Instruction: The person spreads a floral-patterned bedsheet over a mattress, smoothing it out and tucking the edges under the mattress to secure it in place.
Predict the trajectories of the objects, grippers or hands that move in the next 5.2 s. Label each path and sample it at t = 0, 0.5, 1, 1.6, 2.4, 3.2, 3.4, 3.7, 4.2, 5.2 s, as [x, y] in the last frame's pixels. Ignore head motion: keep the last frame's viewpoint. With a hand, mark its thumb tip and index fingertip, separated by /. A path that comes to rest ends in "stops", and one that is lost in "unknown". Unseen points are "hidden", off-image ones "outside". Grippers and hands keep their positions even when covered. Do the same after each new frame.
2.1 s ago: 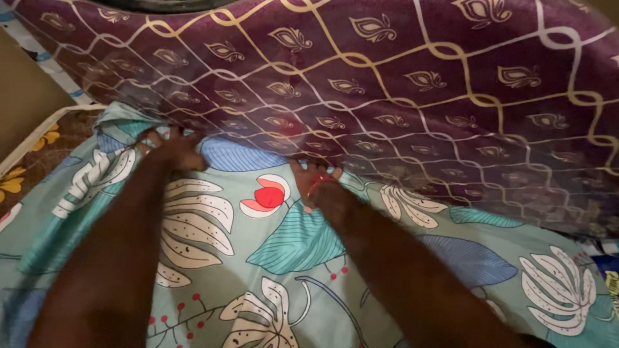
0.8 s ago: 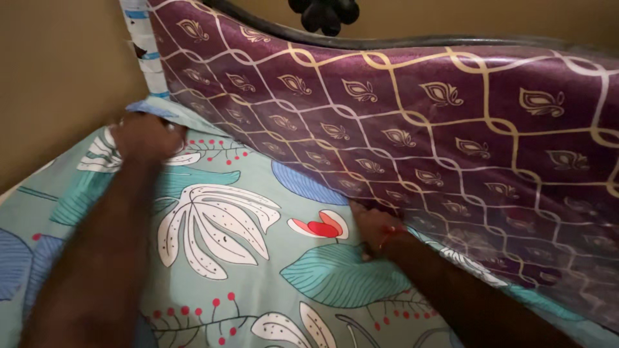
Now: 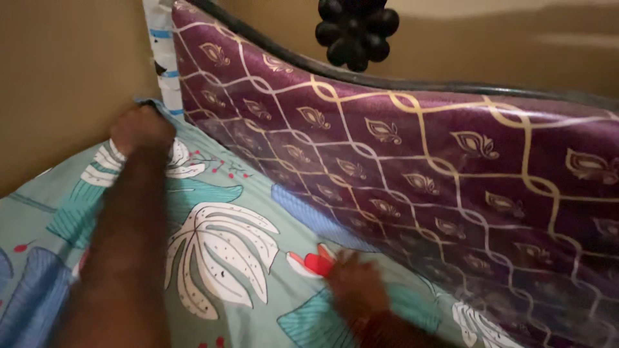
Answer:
green floral bedsheet: [222, 261] [204, 259] [169, 266] [180, 280] outside [146, 333] [140, 336] [142, 339] outside [173, 322]
left hand: [161, 118]/[149, 119] [152, 125]/[143, 118] [118, 209]/[89, 178] [102, 194]/[79, 168] outside outside outside [57, 254]/[44, 235] [57, 220]/[35, 217] [37, 234]/[5, 224]
right hand: [329, 283]/[336, 246] [242, 305]/[261, 214] [247, 310]/[264, 216] [235, 310]/[231, 259] outside/[175, 329] outside/[169, 327] outside/[169, 324] outside/[171, 326] outside/[174, 318] outside/[166, 305]

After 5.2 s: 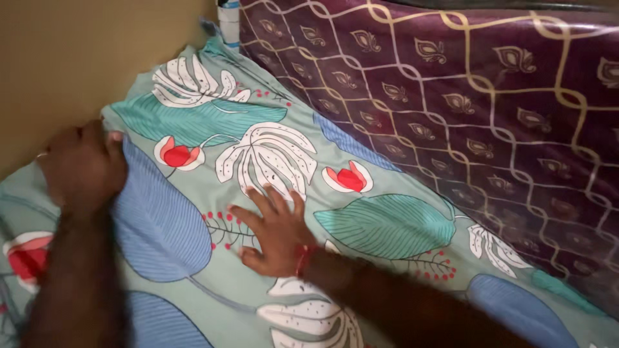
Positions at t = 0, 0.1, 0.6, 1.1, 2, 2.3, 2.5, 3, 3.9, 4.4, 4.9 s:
green floral bedsheet: [232, 227] [233, 239] [233, 231] [217, 226] [219, 215] [221, 213] [221, 210] [221, 206] [248, 227] [264, 223] [268, 212]
left hand: [120, 137]/[94, 124] [115, 140]/[93, 131] [114, 135]/[109, 135] [158, 152]/[135, 122] [132, 142]/[121, 141] [131, 145]/[124, 140] [130, 142]/[122, 134] [131, 144]/[108, 115] [253, 204]/[253, 154] [254, 207]/[256, 152] [249, 216]/[254, 152]
right hand: [244, 253]/[233, 206] [239, 221]/[241, 196] [202, 157]/[201, 116] [186, 111]/[189, 95] [248, 92]/[251, 68] [241, 80]/[242, 74] [235, 77]/[241, 76] [266, 97]/[279, 88] [281, 105]/[302, 93] [340, 134]/[348, 124] [342, 129]/[348, 109]

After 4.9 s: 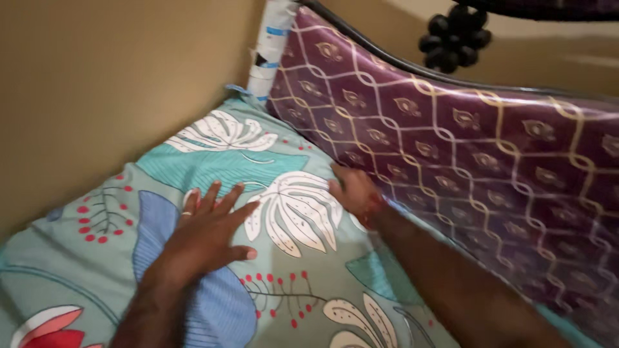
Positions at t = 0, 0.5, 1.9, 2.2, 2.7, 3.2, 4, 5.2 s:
green floral bedsheet: [266, 256] [265, 259] [253, 263] [255, 263] [253, 268] [241, 276] [265, 271] [260, 273]
left hand: [253, 260]/[259, 201] [248, 265]/[261, 207] [262, 240]/[262, 193] [261, 245]/[261, 196] [258, 246]/[259, 198] [212, 207]/[196, 177] [217, 212]/[186, 180] [208, 207]/[175, 180]
right hand: [332, 182]/[336, 166] [302, 155]/[304, 151] [262, 128]/[271, 110] [253, 132]/[271, 123] [240, 124]/[249, 122] [243, 131]/[246, 134] [292, 149]/[296, 138] [249, 130]/[264, 127]

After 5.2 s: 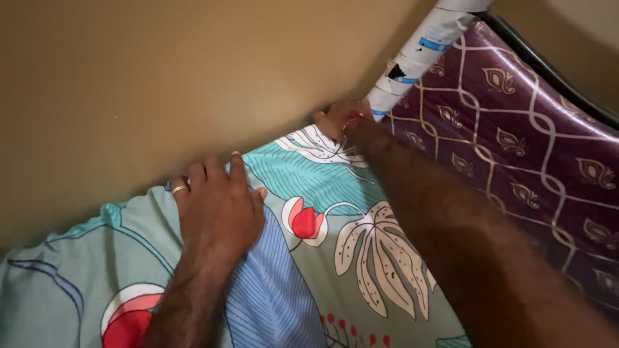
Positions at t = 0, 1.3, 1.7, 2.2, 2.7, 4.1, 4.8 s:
green floral bedsheet: [295, 271] [320, 283] [347, 283] [379, 305] [436, 333] outside outside
left hand: [260, 193]/[233, 155] [282, 219]/[275, 170] [285, 218]/[273, 171] [361, 287]/[371, 236] [379, 288]/[373, 232] [344, 273]/[334, 249] [339, 280]/[329, 252]
right hand: [315, 112]/[331, 111] [438, 227]/[451, 204] [454, 241]/[465, 219] [454, 263]/[463, 247] outside/[577, 345] [485, 312]/[482, 300] outside/[484, 338]

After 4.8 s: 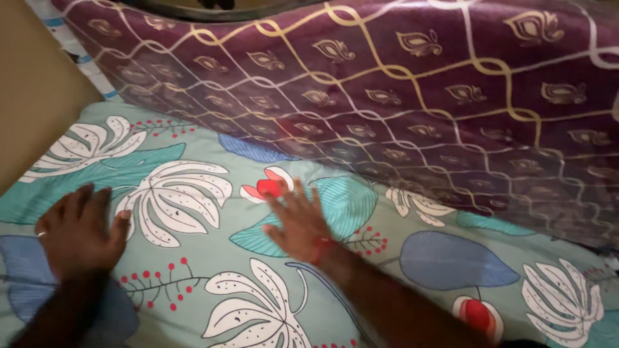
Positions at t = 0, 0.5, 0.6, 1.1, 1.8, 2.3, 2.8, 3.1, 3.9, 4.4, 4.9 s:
green floral bedsheet: [247, 251] [313, 276] [318, 276] [355, 295] [381, 306] [386, 309] [392, 320] [404, 320] [399, 285] [396, 279] [396, 279]
left hand: [125, 215]/[103, 198] [162, 229]/[149, 211] [195, 225]/[184, 208] [358, 262]/[359, 231] [366, 264]/[369, 232] [368, 267]/[373, 236] [431, 280]/[437, 245] [475, 285]/[467, 243] [504, 303]/[512, 266] [489, 282]/[491, 245] [492, 301]/[489, 262]
right hand: [263, 228]/[264, 190] [387, 259]/[411, 221] [379, 259]/[404, 220] [382, 253]/[383, 214] [517, 274]/[516, 251] [568, 299]/[572, 283] [595, 303]/[605, 289] outside [573, 326]/[596, 293] outside [615, 317]/outside

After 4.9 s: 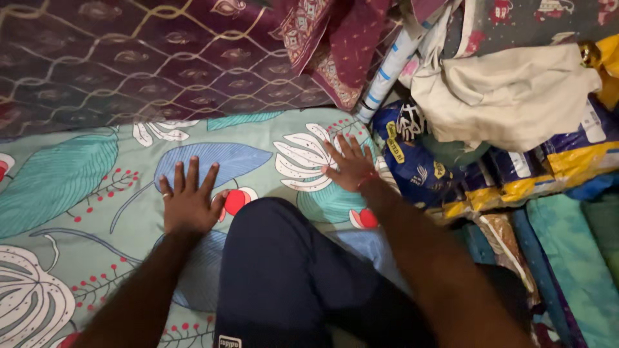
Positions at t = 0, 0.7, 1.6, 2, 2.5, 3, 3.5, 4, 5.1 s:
green floral bedsheet: [145, 217] [145, 217] [145, 217] [145, 217] [145, 217] [145, 217] [145, 217] [171, 312] outside
left hand: [225, 194]/[214, 164] [228, 197]/[221, 167] [237, 183]/[234, 155] [221, 190]/[215, 160] [222, 205]/[212, 172] [248, 308]/[208, 317] [247, 336]/[206, 347] [244, 337]/[204, 347] outside
right hand: [323, 171]/[326, 142] [332, 182]/[335, 152] [339, 184]/[339, 142] [309, 187]/[293, 154] [307, 201]/[291, 175] [306, 208]/[290, 182] [292, 247]/[271, 224] [327, 174]/[324, 148] outside

